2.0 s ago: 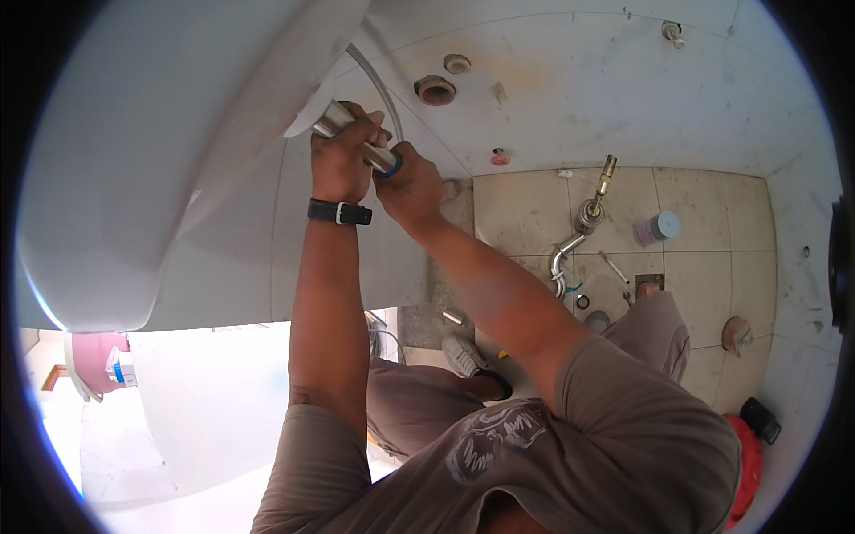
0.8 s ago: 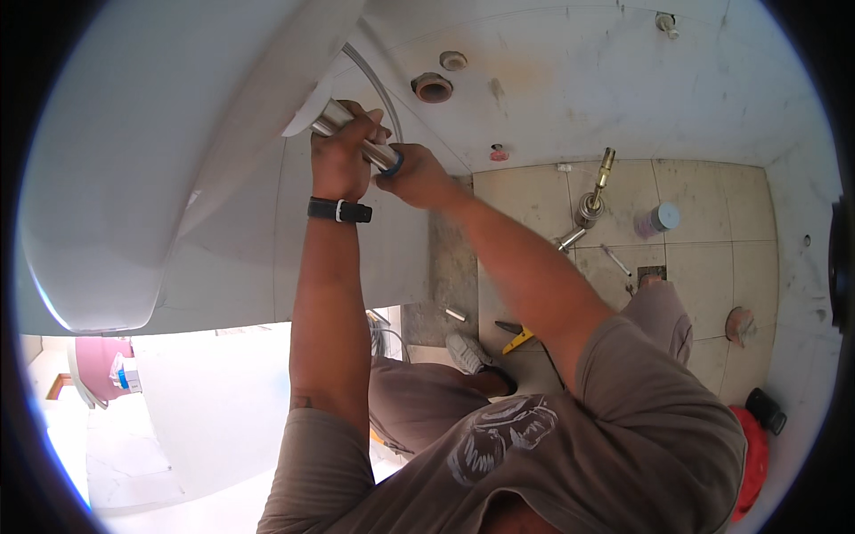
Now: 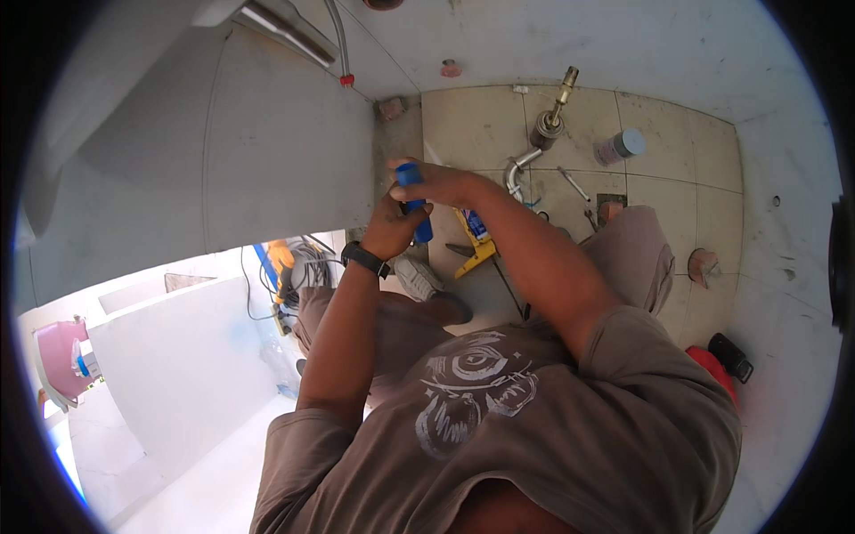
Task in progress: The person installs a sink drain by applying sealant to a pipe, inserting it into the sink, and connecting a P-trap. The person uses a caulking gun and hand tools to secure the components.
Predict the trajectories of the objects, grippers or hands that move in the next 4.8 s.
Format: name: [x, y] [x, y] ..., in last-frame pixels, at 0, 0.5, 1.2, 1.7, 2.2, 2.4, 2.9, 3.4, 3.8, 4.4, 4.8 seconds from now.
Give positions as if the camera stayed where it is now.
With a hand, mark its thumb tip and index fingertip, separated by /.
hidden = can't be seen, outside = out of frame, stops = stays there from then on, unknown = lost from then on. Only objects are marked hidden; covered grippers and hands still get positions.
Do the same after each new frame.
short blue PVC pipe: [414, 200] [381, 204] [395, 216] [319, 293] [265, 333] [306, 312] [345, 314] [379, 300] [366, 296] [366, 302] [372, 302]
yellow caulking gun with sealant tube: [478, 232] [466, 214] [416, 182] [300, 311] [198, 417] [261, 336] [342, 301] [397, 263] [379, 267] [383, 272] [401, 259]
left hand: [424, 210]/[416, 191] [401, 215]/[391, 196] [406, 194]/[401, 196] [338, 282]/[323, 232] [244, 316]/[243, 282] [280, 297]/[281, 257] [300, 298]/[305, 254] [339, 276]/[341, 234] [323, 270]/[334, 232] [325, 277]/[333, 234] [339, 280]/[343, 231]
right hand: [400, 189]/[399, 171] [467, 250]/[489, 235] [459, 212]/[467, 184] [447, 300]/[435, 238] [459, 331]/[459, 266] [450, 302]/[421, 241] [546, 270]/[525, 268] [551, 253]/[539, 255] [555, 255]/[540, 272] [551, 253]/[535, 262] [552, 240]/[547, 251]

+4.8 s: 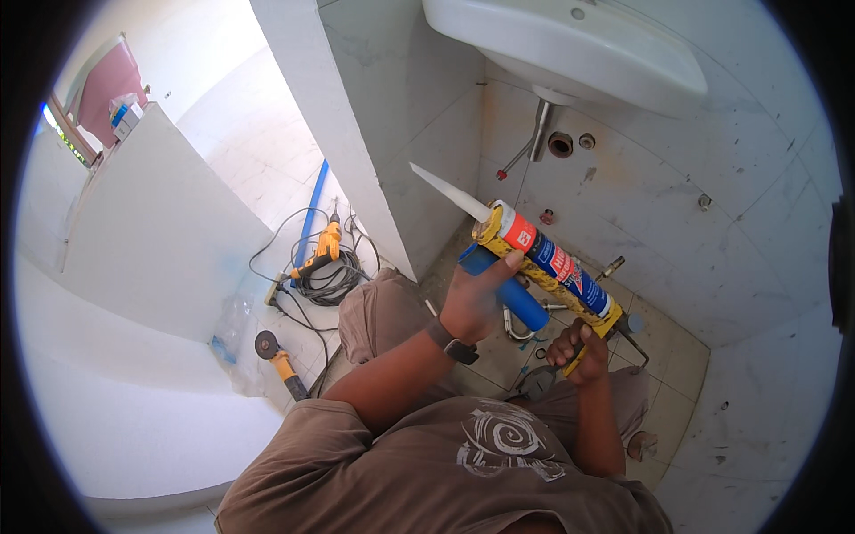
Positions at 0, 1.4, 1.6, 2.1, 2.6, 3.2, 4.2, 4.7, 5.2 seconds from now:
short blue PVC pipe: [504, 286] [420, 214] stops
yellow caulking gun with sealant tube: [554, 266] [574, 291] [572, 287] [571, 291] [569, 292] [566, 292] stops
left hand: [512, 255]/[515, 240] [442, 235]/[422, 211] [439, 233]/[424, 209] [441, 231]/[427, 206] [437, 231]/[426, 205] [434, 232]/[422, 205] [415, 226]/[425, 205] stops
right hand: [587, 329]/[576, 339] [616, 347]/[599, 357] [614, 344]/[598, 354] stops

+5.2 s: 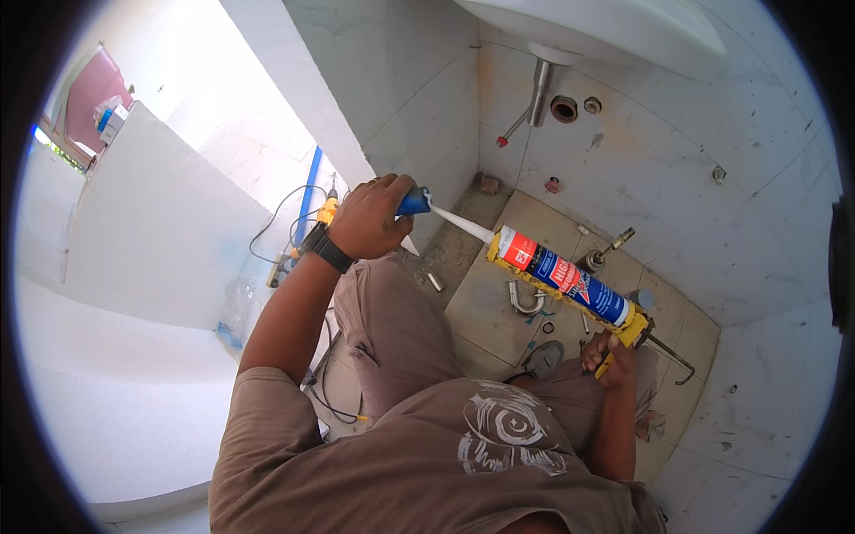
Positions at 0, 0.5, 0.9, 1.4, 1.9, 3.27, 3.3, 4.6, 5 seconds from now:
short blue PVC pipe: [412, 202] [415, 203] [412, 200] [411, 200] [414, 200] [411, 189] [412, 191] [419, 209] [432, 212]
yellow caulking gun with sealant tube: [567, 282] [566, 281] [567, 280] [567, 281] [566, 280] [629, 291] [636, 292] [554, 263] [535, 274]
left hand: [406, 217]/[410, 191] [412, 216]/[415, 194] [411, 212]/[413, 190] [412, 216]/[408, 190] [413, 216]/[412, 191] [430, 198]/[418, 176] [432, 201]/[419, 181] [437, 213]/[421, 196] [447, 220]/[434, 202]

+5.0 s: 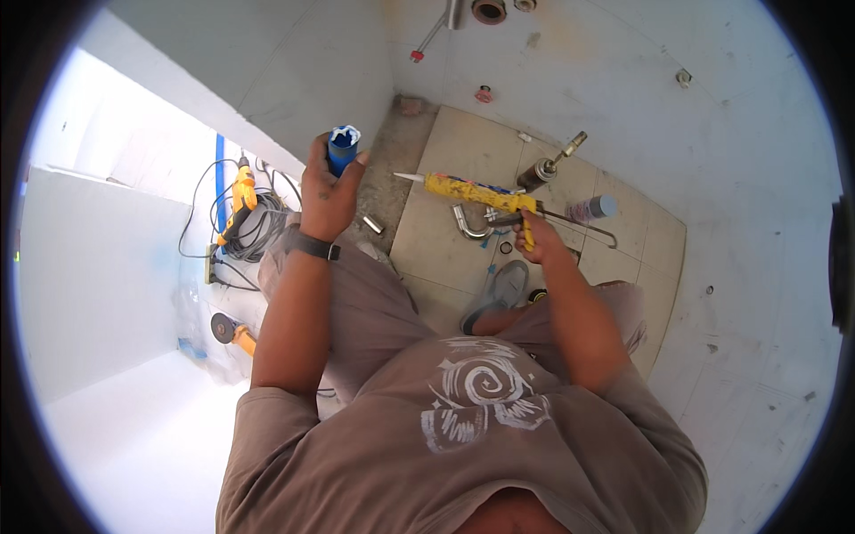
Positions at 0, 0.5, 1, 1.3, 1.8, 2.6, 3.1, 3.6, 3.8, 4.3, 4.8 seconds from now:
short blue PVC pipe: [341, 152] [340, 166] [357, 165] [364, 164] [391, 186] [399, 211] [400, 211] [401, 205] stops
left hand: [361, 157]/[341, 139] [361, 175]/[342, 156] [373, 176]/[360, 148] [375, 175]/[368, 142] [413, 205]/[396, 175] [411, 231]/[414, 206] [400, 229]/[418, 201] [403, 220]/[411, 190] [396, 221]/[405, 187] [401, 229]/[418, 197] [401, 223]/[406, 190]
right hand: [521, 207]/[518, 216] [506, 220]/[500, 226] [500, 242]/[503, 253] [483, 229]/[489, 235] [468, 212]/[432, 166] [472, 222]/[418, 202] [465, 252]/[421, 208] [446, 266]/[423, 210] [441, 270]/[421, 215] [444, 271]/[425, 216] [435, 273]/[421, 217]

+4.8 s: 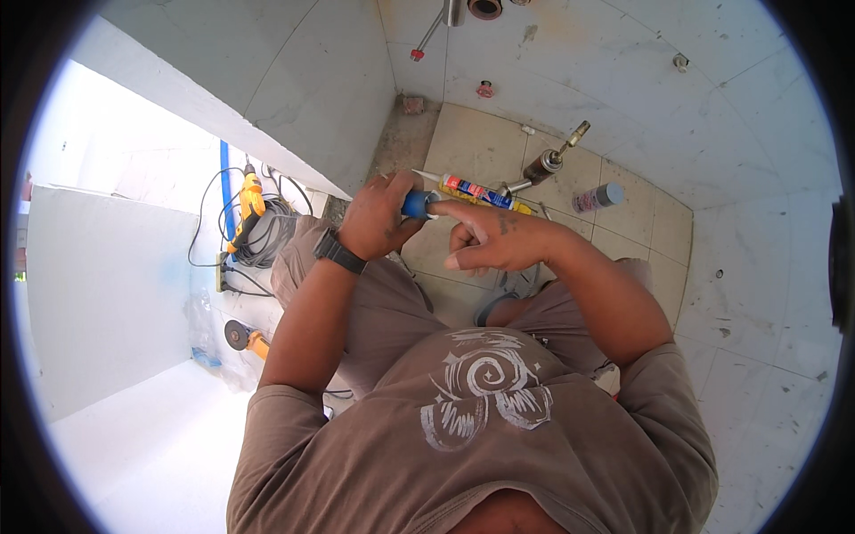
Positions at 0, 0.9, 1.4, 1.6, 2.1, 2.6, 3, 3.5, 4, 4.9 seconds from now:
short blue PVC pipe: [417, 204] [421, 208] [422, 208] [422, 205] [423, 200] [422, 204] [419, 201] [408, 186] [380, 179] [383, 181]
left hand: [412, 220]/[416, 187] [420, 221]/[420, 196] [419, 222]/[425, 183] [419, 216]/[424, 179] [413, 213]/[424, 186] [415, 211]/[425, 186] [412, 208]/[421, 185] [408, 200]/[404, 173] [393, 187]/[377, 170] [395, 191]/[381, 172]
right hand: [449, 267]/[432, 213] [452, 261]/[434, 219] [454, 260]/[434, 222] [464, 247]/[438, 217] [468, 253]/[452, 203] [459, 268]/[445, 213] [469, 272]/[447, 216] [461, 243]/[443, 184] [471, 38]/[462, 15] [456, 47]/[456, 17]

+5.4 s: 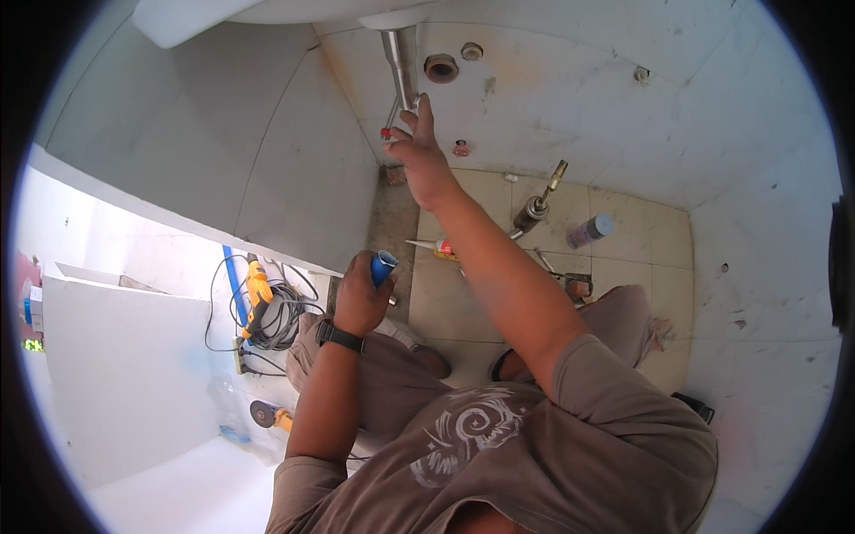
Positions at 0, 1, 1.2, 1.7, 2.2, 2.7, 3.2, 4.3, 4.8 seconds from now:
short blue PVC pipe: [381, 268] [423, 270] [418, 248] [447, 167] [442, 154] [447, 157] [447, 166] [438, 192] [438, 195]
left hand: [391, 278]/[376, 261] [412, 290]/[404, 268] [420, 266]/[406, 247] [455, 191]/[442, 181] [452, 181]/[438, 167] [455, 181]/[441, 171] [454, 189]/[442, 178] [448, 207]/[434, 192] [450, 208]/[437, 194]
right hand: [389, 147]/[423, 101] [426, 90]/[390, 94] [447, 84]/[424, 80] [453, 90]/[424, 84] [452, 79]/[426, 76] [478, 79]/[422, 87] [503, 93]/[448, 91] [446, 34]/[405, 77] [450, 45]/[421, 81]

